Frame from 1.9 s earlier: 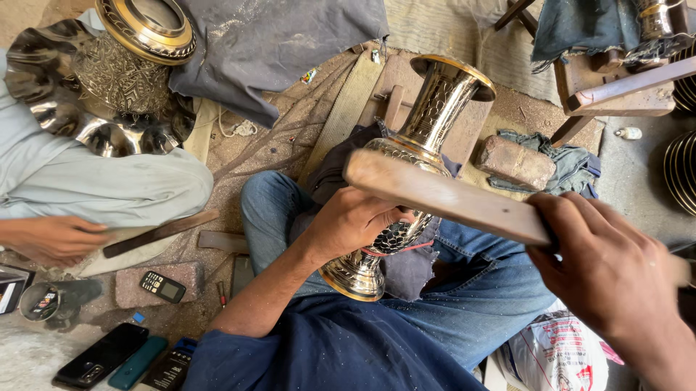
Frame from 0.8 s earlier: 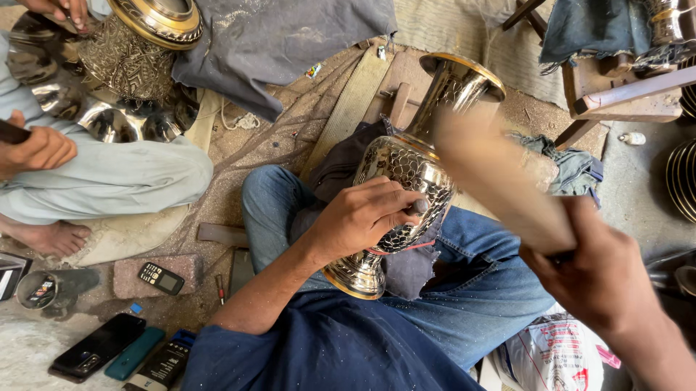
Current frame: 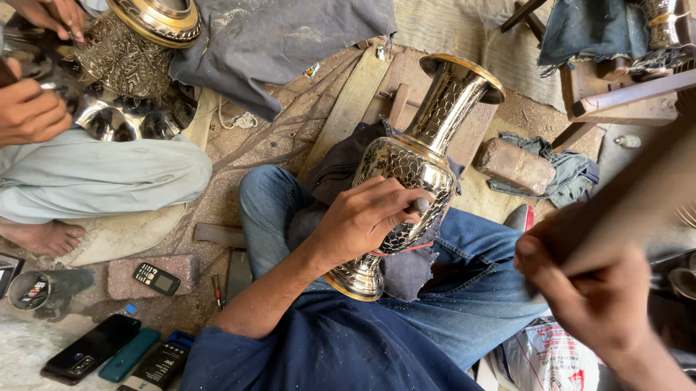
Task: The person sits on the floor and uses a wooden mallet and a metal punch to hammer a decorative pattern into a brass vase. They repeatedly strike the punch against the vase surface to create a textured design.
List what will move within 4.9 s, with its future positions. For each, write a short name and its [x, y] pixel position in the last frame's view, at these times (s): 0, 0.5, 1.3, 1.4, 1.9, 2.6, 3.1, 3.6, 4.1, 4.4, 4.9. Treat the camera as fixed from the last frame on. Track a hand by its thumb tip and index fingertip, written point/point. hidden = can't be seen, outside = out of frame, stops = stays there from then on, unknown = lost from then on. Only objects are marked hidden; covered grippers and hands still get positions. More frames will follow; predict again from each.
flat wooden mallet stick: [620, 206] [604, 165] [512, 232] [533, 221] [564, 207] [637, 197] [606, 224] [596, 149] [585, 167] [635, 151] [609, 253]
small metal punch: [418, 205] [417, 206] [425, 208] [426, 209] [429, 205] [408, 186] [428, 196] [428, 201] [429, 200] [423, 198] [434, 205]
left hand: [414, 222]/[423, 197] [413, 225]/[425, 197] [417, 224]/[429, 198] [416, 225]/[433, 199] [413, 221]/[435, 191] [403, 207]/[414, 179] [418, 219]/[436, 185] [418, 224]/[439, 188] [418, 224]/[441, 190] [414, 221]/[434, 192] [421, 227]/[444, 195]
right hand: [523, 252]/[546, 224] [521, 251]/[552, 210] [542, 266]/[561, 234] [544, 264]/[566, 230] [526, 251]/[551, 231] [556, 249]/[577, 245] [530, 226]/[548, 223] [525, 234]/[559, 217] [538, 245]/[574, 224] [569, 232]/[608, 228] [532, 238]/[545, 243]

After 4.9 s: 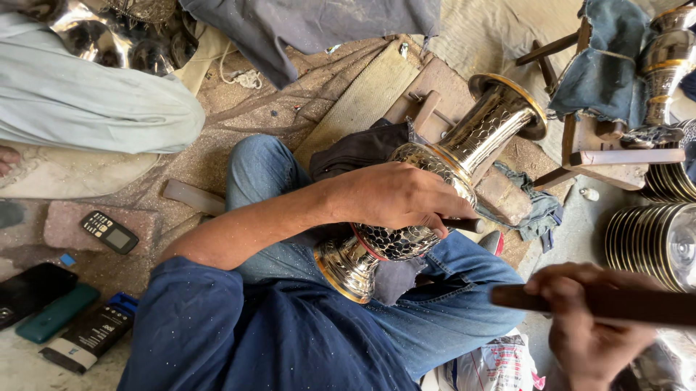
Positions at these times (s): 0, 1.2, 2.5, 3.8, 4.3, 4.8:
flat wooden mallet stick: [609, 304] [627, 317] [559, 271] [600, 262] [614, 258] [524, 238]
small metal punch: [462, 224] [469, 226] [469, 232] [460, 197] [469, 206] [448, 201]
left hand: [444, 241]/[473, 216] [449, 240]/[487, 221] [449, 242]/[490, 228] [447, 215]/[478, 183] [455, 222]/[480, 194] [447, 227]/[465, 207]
right hand: [542, 275]/[551, 283] [545, 293]/[568, 289] [525, 289]/[554, 288] [541, 298]/[569, 303] [540, 272]/[571, 264] [538, 267]/[565, 261]

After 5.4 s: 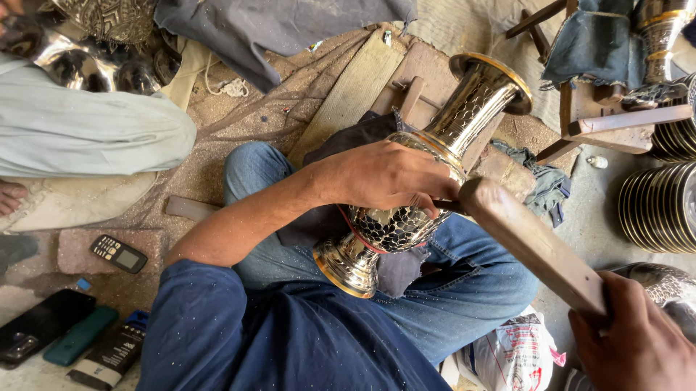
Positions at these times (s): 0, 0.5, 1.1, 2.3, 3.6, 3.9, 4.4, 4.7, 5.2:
flat wooden mallet stick: [544, 255] [594, 270] [646, 300] [504, 222] [507, 221] [505, 220] [491, 222] [561, 210] [627, 232]
small metal punch: [446, 204] [442, 184] [462, 207] [460, 211] hidden hidden hidden [461, 206] [465, 207]
left hand: [438, 222]/[457, 202] [447, 206]/[455, 191] [455, 225]/[468, 197] [455, 226]/[477, 196] [449, 216]/[459, 194] [452, 220]/[460, 194] [445, 219]/[451, 196] [449, 221]/[462, 194] [450, 224]/[472, 196]
right hand: [571, 307]/[601, 275] [555, 308]/[598, 298] [551, 279]/[576, 256] [518, 263]/[546, 241] [530, 245]/[558, 237] [527, 250]/[549, 237] [513, 263]/[544, 235] [527, 248]/[558, 236] [527, 262]/[553, 252]

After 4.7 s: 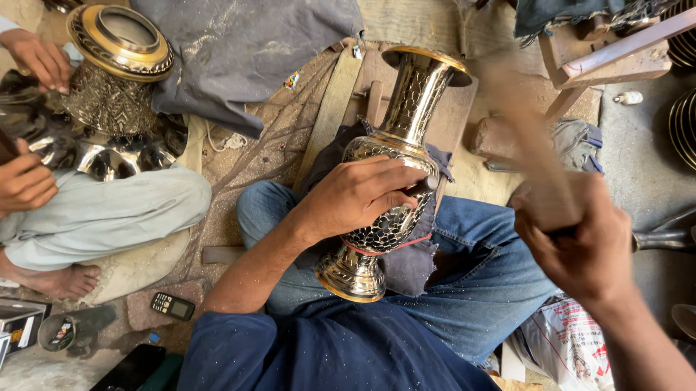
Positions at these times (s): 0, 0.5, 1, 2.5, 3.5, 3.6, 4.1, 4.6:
flat wooden mallet stick: [535, 157] [625, 158] [515, 225] [569, 219] [535, 212] [631, 199] [613, 200] [559, 165]
small metal punch: [422, 187] [425, 187] [417, 198] [420, 185] [429, 189] [431, 188] [410, 176] [414, 173]
left hand: [414, 205]/[421, 175] [416, 207]/[428, 174] [415, 210]/[430, 188] [413, 202]/[425, 170] [417, 201]/[441, 173] [420, 202]/[439, 173] [408, 198]/[416, 164] [406, 196]/[414, 161]
right hand: [514, 208]/[541, 186] [525, 222]/[551, 204] [553, 267]/[576, 242] [582, 267]/[601, 242] [561, 226]/[581, 226] [555, 227]/[567, 224] [530, 207]/[569, 175] [508, 190]/[525, 171]

